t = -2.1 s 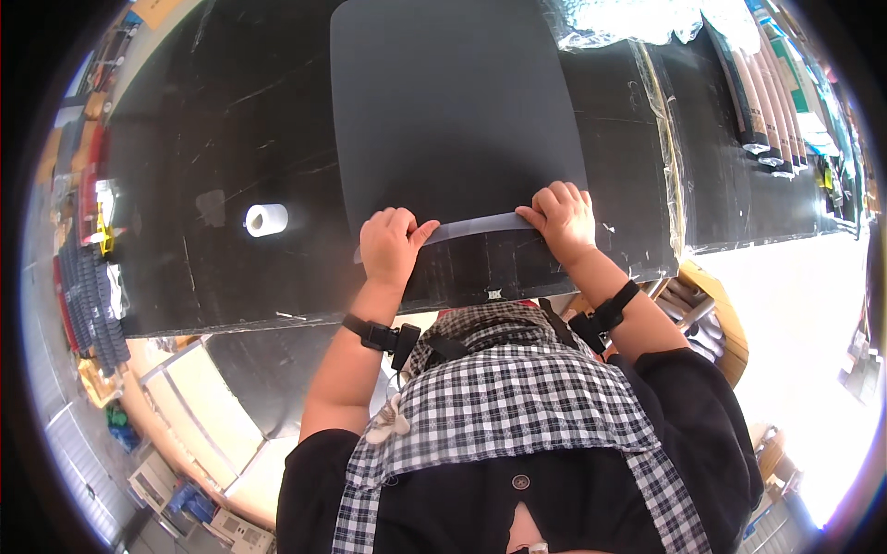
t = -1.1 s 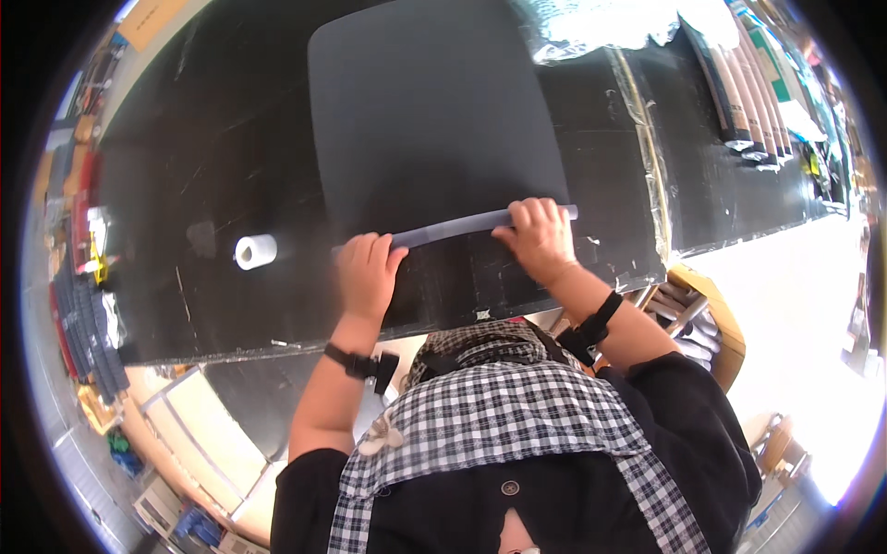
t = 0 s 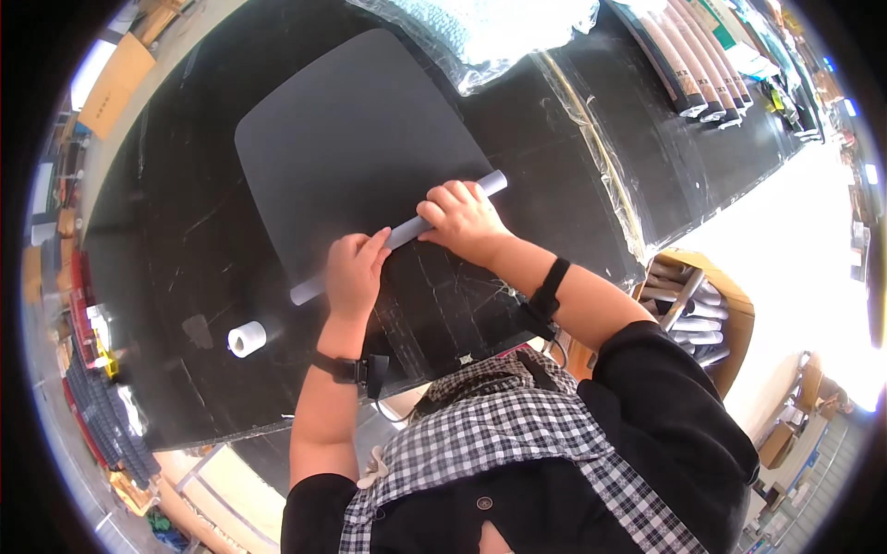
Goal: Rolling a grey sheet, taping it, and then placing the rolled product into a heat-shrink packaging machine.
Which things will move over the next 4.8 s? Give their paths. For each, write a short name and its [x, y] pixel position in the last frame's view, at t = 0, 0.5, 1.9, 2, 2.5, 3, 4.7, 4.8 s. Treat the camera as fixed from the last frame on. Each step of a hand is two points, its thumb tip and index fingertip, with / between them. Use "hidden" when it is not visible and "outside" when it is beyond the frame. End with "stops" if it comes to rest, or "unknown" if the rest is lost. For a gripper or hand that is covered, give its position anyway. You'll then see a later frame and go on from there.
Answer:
grey sheet mat: [363, 159] [395, 230] [406, 264] [410, 266] [415, 258] [404, 262] [396, 255] [397, 254]
left hand: [384, 250]/[387, 231] [437, 337]/[434, 318] [446, 332]/[436, 310] [452, 339]/[440, 317] [451, 315]/[440, 292] [473, 249]/[489, 212] [450, 242]/[463, 204] [450, 241]/[464, 204]
right hand: [421, 235]/[425, 212] [463, 320]/[466, 295] [460, 324]/[456, 301] [463, 333]/[461, 307] [510, 264]/[533, 241] [510, 273]/[523, 248] [486, 245]/[512, 219] [484, 246]/[509, 219]

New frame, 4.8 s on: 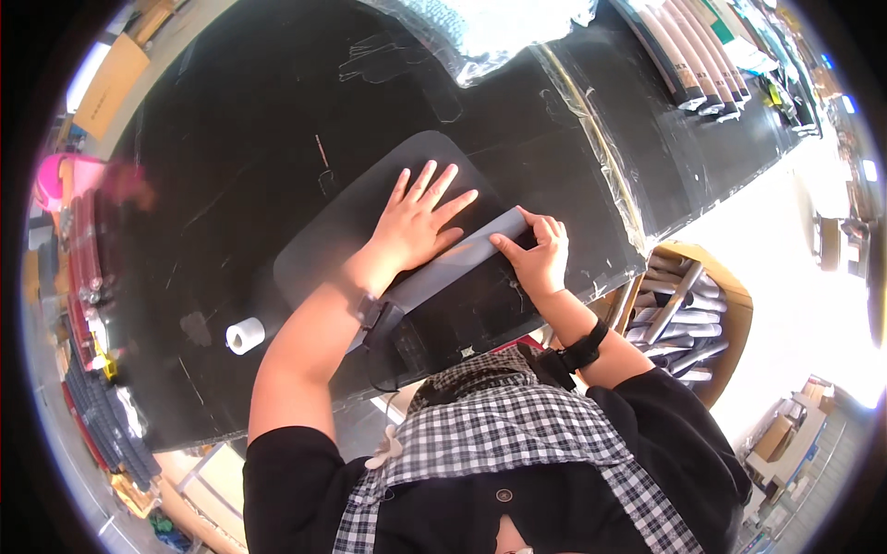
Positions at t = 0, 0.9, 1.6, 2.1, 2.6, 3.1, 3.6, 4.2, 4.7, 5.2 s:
grey sheet mat: [399, 244] [404, 230] [407, 215] [433, 265] [453, 272] [407, 110] [418, 174] [406, 184] [406, 171] [411, 178]
left hand: [456, 232]/[473, 193] [454, 272]/[438, 217] [428, 230]/[414, 201] [444, 257]/[436, 234] [400, 248]/[393, 228] [349, 78]/[338, 44] [453, 310]/[442, 283] [449, 315]/[440, 303] [443, 301]/[440, 288] [445, 318]/[440, 301]
right hand: [493, 238]/[519, 211] [495, 230]/[509, 198] [439, 227]/[448, 196] [450, 246]/[466, 224] [487, 320]/[475, 292] [467, 168]/[462, 159] [528, 285]/[513, 248] [474, 299]/[478, 286] [466, 280]/[468, 273] [469, 297]/[468, 288]

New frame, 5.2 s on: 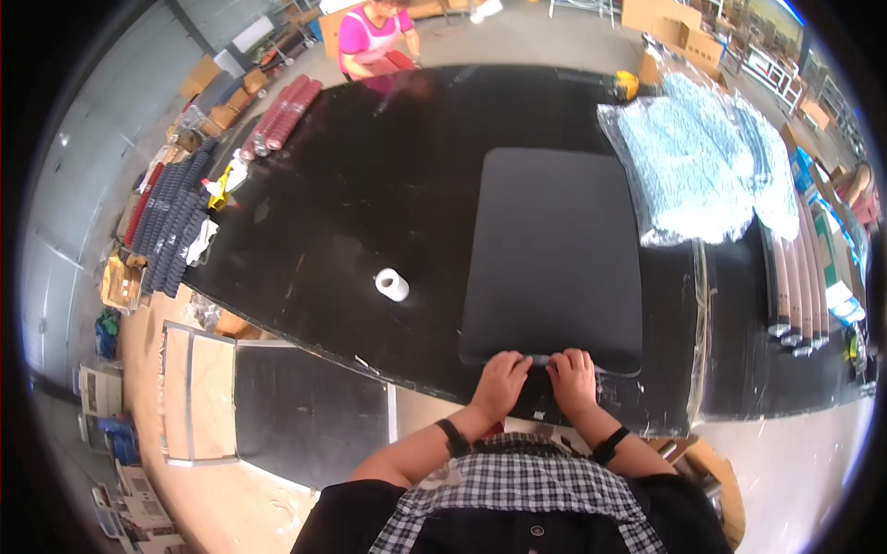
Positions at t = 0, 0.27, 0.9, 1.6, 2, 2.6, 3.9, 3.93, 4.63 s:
left hand: [525, 375]/[529, 359] [524, 359]/[527, 344] [524, 344]/[522, 338] [510, 326]/[495, 328] [500, 343]/[491, 334] [522, 353]/[528, 342] [499, 314]/[483, 317] [502, 316]/[486, 318] [495, 322]/[488, 319]
right hand: [551, 369]/[555, 360] [550, 352]/[554, 343] [548, 346]/[558, 339] [587, 329]/[605, 332] [578, 343]/[591, 333] [574, 352]/[583, 342] [570, 324]/[587, 321] stops

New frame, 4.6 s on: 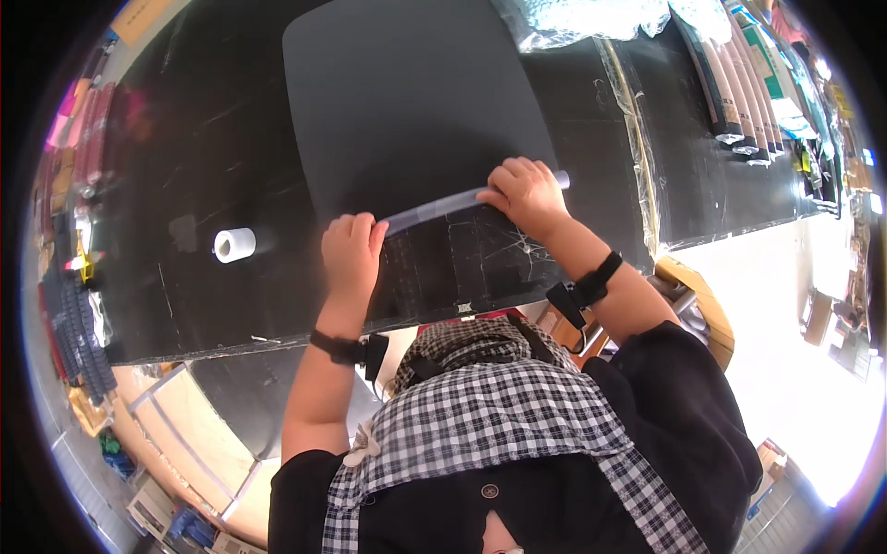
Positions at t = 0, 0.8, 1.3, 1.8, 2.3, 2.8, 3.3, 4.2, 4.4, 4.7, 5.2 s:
grey sheet mat: [413, 111] [433, 135] [422, 123] [419, 116] [409, 107] [408, 85] [449, 241] [436, 164] [435, 203] [456, 265] [462, 245]
white tape roll: [234, 245] [234, 245] [234, 245] [234, 245] [234, 245] [234, 245] [234, 245] [234, 245] [234, 245] [234, 245] [422, 260]
left hand: [384, 228]/[373, 228] [420, 264]/[417, 247] [421, 238]/[422, 215] [437, 226]/[434, 200] [443, 199]/[431, 161] [436, 145]/[413, 111] [478, 310]/[464, 284] [436, 188]/[419, 152] [430, 223]/[416, 190] [279, 251]/[266, 253] [431, 271]/[436, 256]
right hand: [484, 200]/[501, 191] [487, 229]/[503, 220] [467, 198]/[477, 185] [467, 179]/[476, 164] [454, 134]/[470, 127] [445, 136]/[447, 106] [484, 300]/[491, 268] [442, 159]/[454, 135] [443, 222]/[447, 180] [466, 283]/[466, 244] [468, 261]/[452, 219]

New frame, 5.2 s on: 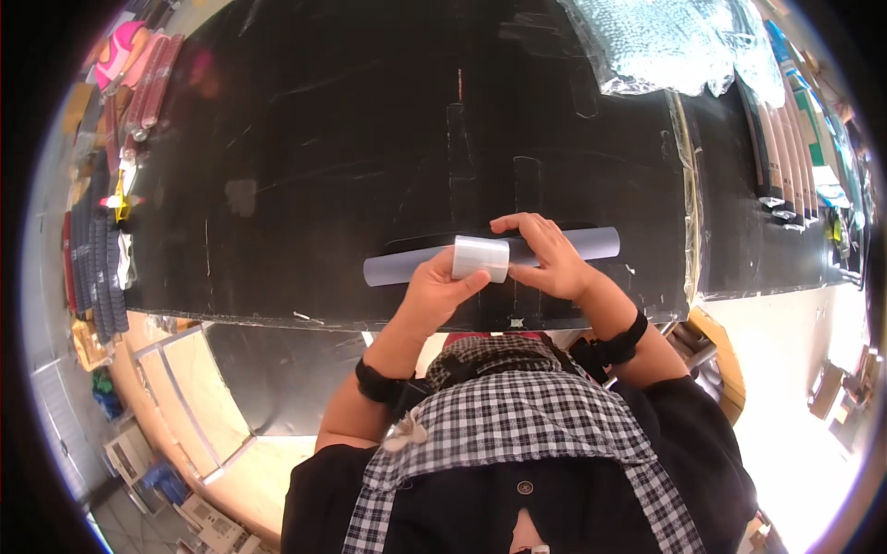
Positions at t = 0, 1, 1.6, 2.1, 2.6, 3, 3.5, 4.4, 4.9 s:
grey sheet mat: [510, 252] [499, 241] [482, 233] [482, 164] [506, 220] [513, 178] [532, 183] [567, 156] [569, 144]
white tape roll: [481, 259] [491, 275] [491, 275] [487, 192] [516, 257] [540, 213] [544, 218] [597, 181] [608, 165]
left hand: [481, 273]/[485, 259] [483, 260]/[469, 240] [457, 229]/[446, 214] [492, 216]/[477, 203] [471, 253]/[473, 246] [480, 206]/[480, 198] [498, 212]/[493, 200] [540, 179]/[539, 178] [538, 154]/[539, 146]
right hand: [514, 268]/[503, 227] [506, 222]/[512, 220] [480, 247]/[493, 214] [464, 136]/[482, 112] [468, 224]/[487, 186] [468, 185]/[491, 153] [489, 184]/[519, 155] [532, 141]/[563, 129] [536, 132]/[558, 126]

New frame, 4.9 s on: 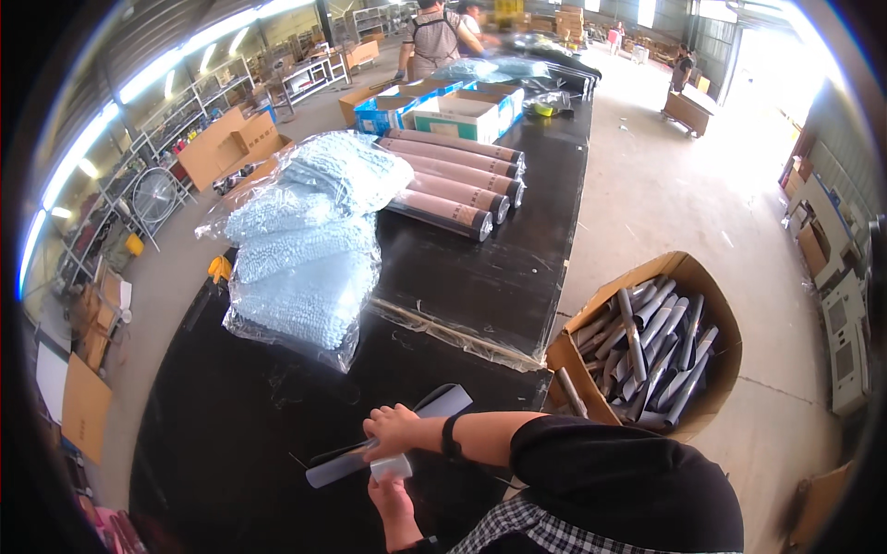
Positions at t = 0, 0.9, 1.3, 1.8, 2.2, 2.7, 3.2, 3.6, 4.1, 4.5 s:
grey sheet mat: [389, 436] [617, 303] hidden hidden hidden hidden hidden hidden hidden hidden
white tape roll: [391, 468] [406, 516] [522, 431] [531, 370] [515, 288] [537, 273] stops
cardboard box cart of grey rolls: [647, 348] [647, 348] [647, 348] [647, 348] [647, 348] [647, 348] [647, 348] [647, 348] [664, 318] hidden
left hand: [383, 469]/[382, 456] [376, 511]/[372, 508] [454, 444]/[436, 433] [469, 487]/[452, 481] outside/[442, 553] [448, 487]/[442, 484] [526, 423]/[525, 414] [573, 400]/[554, 392] [569, 370]/[561, 379] unknown
right hand: [369, 459]/[375, 434] [607, 322]/[624, 299] [544, 423]/[530, 387] [489, 395]/[486, 365] [483, 311]/[493, 282] [560, 377]/[577, 359] [639, 474]/[637, 480] [644, 521]/[635, 529] outside outside

